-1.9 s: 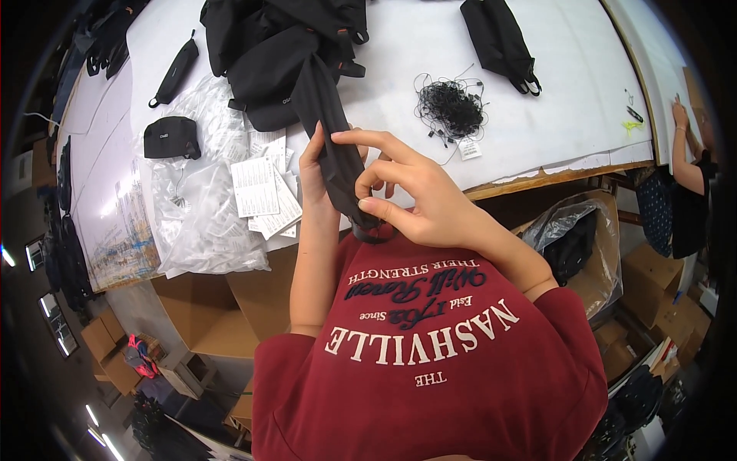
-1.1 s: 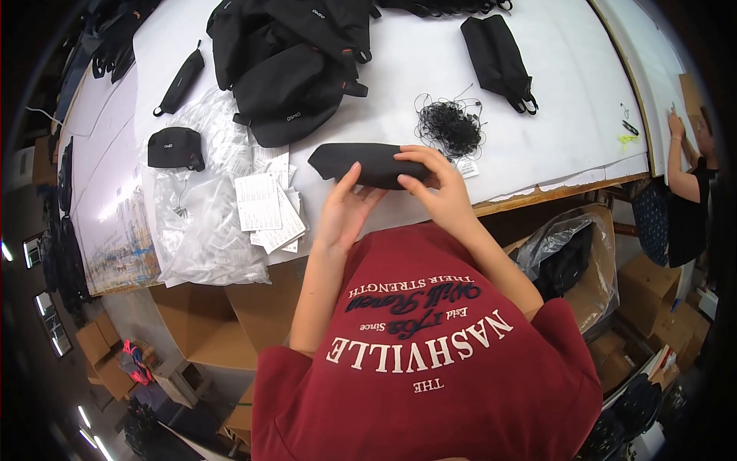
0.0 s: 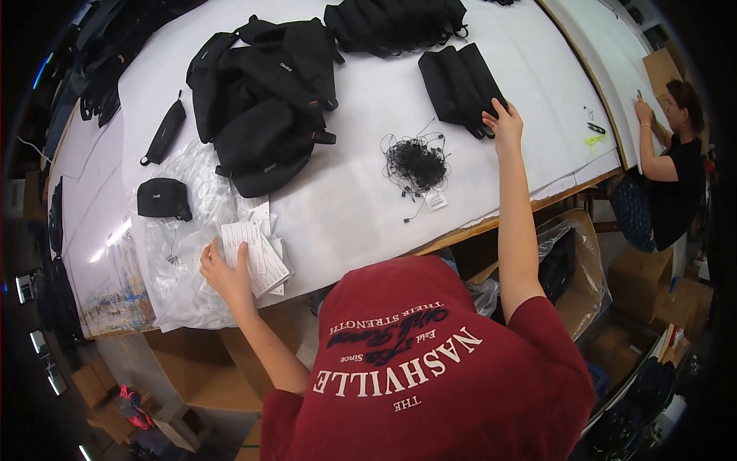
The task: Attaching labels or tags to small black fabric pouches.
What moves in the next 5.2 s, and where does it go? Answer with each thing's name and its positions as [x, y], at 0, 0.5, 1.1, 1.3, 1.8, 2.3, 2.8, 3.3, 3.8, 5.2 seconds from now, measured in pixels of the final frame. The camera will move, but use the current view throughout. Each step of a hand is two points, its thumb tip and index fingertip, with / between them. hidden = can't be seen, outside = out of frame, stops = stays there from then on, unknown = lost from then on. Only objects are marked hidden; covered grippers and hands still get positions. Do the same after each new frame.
black fabric pouch: [280, 76] [280, 76] [280, 76] [280, 76] [280, 76] [280, 76] [280, 76] [280, 76] [280, 76] [346, 145]
black and white paper hang tag: [242, 245] [253, 242] [241, 242] [267, 228] [343, 224] [345, 212] [332, 205] [333, 211] [340, 219] hidden
thin black tag string: hidden hidden [420, 118] [421, 115] [375, 169] [346, 188] [345, 192] [347, 195] [345, 201] [361, 183]
left hand: [244, 246]/[213, 240] [255, 243]/[226, 237] [243, 239]/[234, 235] [261, 233]/[257, 223] [334, 230]/[341, 219] [354, 223]/[339, 189] [336, 209]/[330, 190] [343, 211]/[333, 202] [344, 218]/[338, 209] [354, 196]/[355, 182]
right hand: [492, 98]/[493, 98] [415, 159]/[419, 156] [422, 123]/[429, 123] [419, 106]/[422, 107] [375, 172]/[375, 172] [347, 190]/[348, 190] [352, 196]/[353, 192] [354, 200]/[357, 193] [353, 205]/[355, 196] [371, 191]/[369, 185]

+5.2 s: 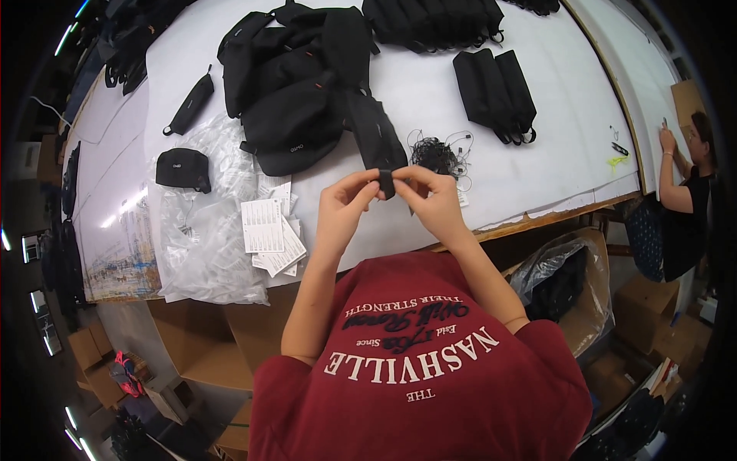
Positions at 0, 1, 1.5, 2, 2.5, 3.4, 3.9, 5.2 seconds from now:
black fabric pouch: [375, 136] [380, 160] [380, 159] [379, 160] [378, 160] [388, 184] [378, 211] [373, 214]
black and white paper hang tag: hidden [402, 217] hidden hidden hidden hidden hidden [507, 161]
thin black tag string: [388, 175] [396, 209] [396, 209] [396, 210] [391, 211] hidden hidden [456, 181]
left hand: [380, 186]/[382, 173] [381, 217]/[379, 212] [392, 218]/[390, 216] [389, 216]/[387, 215] [390, 222]/[386, 222] [383, 212]/[390, 192] [379, 230]/[379, 216] [356, 232]/[349, 222]
right hand: [397, 183]/[395, 178] [410, 195]/[409, 184] [397, 204]/[401, 189] [399, 202]/[404, 188] [395, 207]/[402, 195] [416, 192]/[420, 186] [406, 208]/[408, 202] [508, 167]/[504, 168]

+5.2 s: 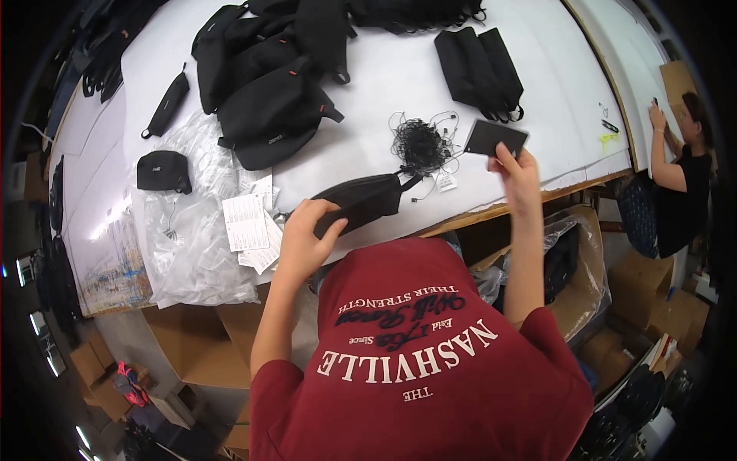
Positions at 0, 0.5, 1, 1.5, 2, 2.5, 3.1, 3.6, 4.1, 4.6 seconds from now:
black fabric pouch: [357, 202] [380, 218] [379, 217] [371, 216] [352, 192] [359, 193] [318, 186] [320, 177] [339, 184] [347, 189]
black and white paper hang tag: [495, 139] [445, 116] hidden hidden hidden hidden hidden hidden hidden hidden
left hand: [341, 221]/[334, 211] [365, 238]/[359, 229] [377, 237]/[378, 224] [251, 180]/[240, 180] [235, 172]/[233, 171] [345, 199]/[336, 185] [316, 184]/[314, 170] [334, 179]/[325, 160] [347, 191]/[342, 166] [349, 181]/[354, 168]
right hand: [497, 146]/[493, 147] [457, 114]/[455, 132] [396, 226]/[405, 214] [408, 227]/[410, 215] [396, 207]/[395, 198] [392, 205]/[390, 197] [392, 183]/[388, 177] [380, 219]/[361, 166] [374, 149]/[353, 142] [372, 167]/[373, 159]

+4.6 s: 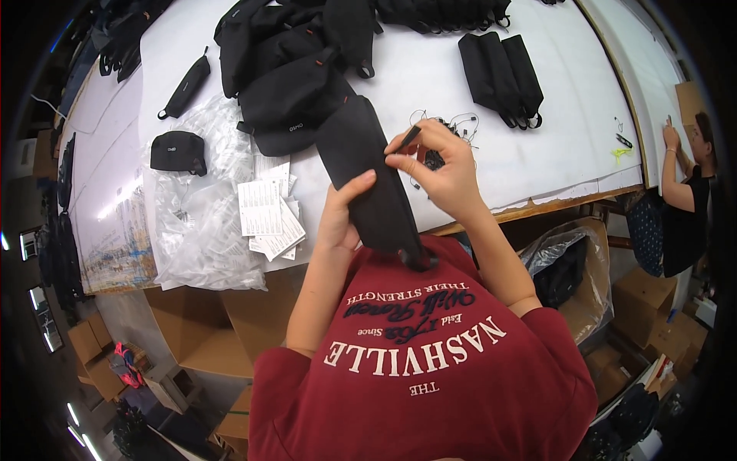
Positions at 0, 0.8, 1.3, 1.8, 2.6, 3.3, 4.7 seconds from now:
black fabric pouch: [368, 179] [333, 171] [366, 176] [387, 186] [542, 75] stops
black and white paper hang tag: [260, 207] [260, 207] [260, 207] [260, 207] [260, 205] [250, 202] [357, 174]
thin black tag string: hidden hidden hidden hidden hidden [440, 114] [400, 121]
left hand: [369, 172]/[374, 161] [310, 152]/[327, 144] [334, 180]/[352, 169] [350, 192]/[342, 180] [261, 211]/[232, 200] [240, 206]/[232, 211] [332, 189]/[345, 167]
right hand: [394, 160]/[396, 152] [394, 199]/[394, 176] [396, 191]/[398, 171] [425, 179]/[424, 167] [555, 88]/[555, 89] [438, 117]/[445, 114] [413, 117]/[409, 98]

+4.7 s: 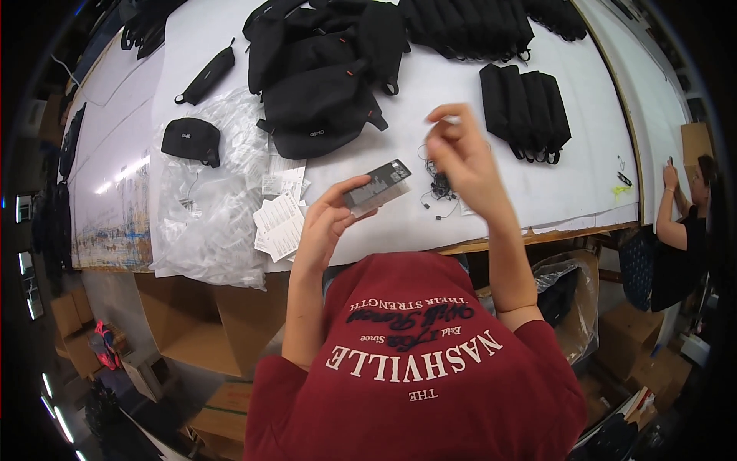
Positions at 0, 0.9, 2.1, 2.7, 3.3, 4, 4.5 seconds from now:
black fabric pouch: [319, 120] [319, 120] [319, 120] [319, 120] [317, 120] [356, 157] [361, 161]
black and white paper hang tag: [377, 188] [377, 196] [378, 229] [373, 254] [401, 209] [381, 198] [392, 196]
thin black tag string: [424, 143] [386, 187] [393, 203] [381, 229] [419, 201] [383, 189] [377, 199]
left hand: [348, 199]/[363, 180] [376, 206]/[381, 183] [372, 210]/[380, 204] [379, 226]/[380, 228] [390, 131]/[384, 130] [371, 203]/[375, 188] [351, 200]/[351, 198]
right hand: [436, 141]/[435, 123] [390, 198]/[400, 175] [397, 203]/[399, 196] [386, 231]/[389, 227] [419, 206]/[421, 208] [388, 200]/[387, 193] [403, 199]/[404, 189]

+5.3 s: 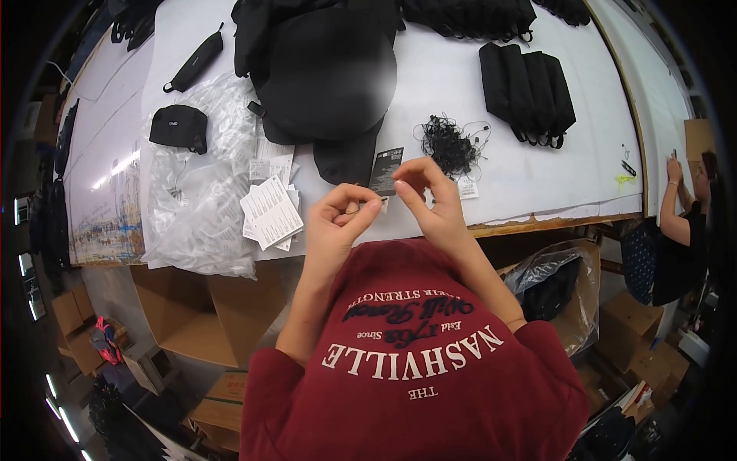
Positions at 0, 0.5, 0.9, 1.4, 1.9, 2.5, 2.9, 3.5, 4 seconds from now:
black fabric pouch: [344, 159] [344, 157] [344, 156] [344, 156] [345, 153] [398, 145] [410, 232] [390, 266] [387, 275]
black and white paper hang tag: [386, 171] [389, 180] [383, 214] [386, 213] [393, 210] [468, 178] [486, 206] [495, 250] [502, 267]
thin black tag string: [388, 196] [363, 198] [370, 194] [372, 195] [382, 192] [482, 209] [510, 243] [528, 300] [537, 312]
left hand: [379, 204]/[376, 201] [355, 200]/[355, 195] [365, 202]/[362, 200] [365, 200]/[362, 201] [375, 198]/[369, 194] [369, 138]/[379, 125] [378, 229]/[378, 214] [364, 290]/[373, 270] [365, 301]/[374, 284]
right hand: [396, 184]/[397, 180] [371, 208]/[374, 199] [378, 191]/[379, 191] [379, 196]/[379, 196] [390, 195]/[393, 195] [499, 214]/[493, 216] [528, 243]/[519, 242] [551, 301]/[545, 297] [559, 308]/[555, 308]

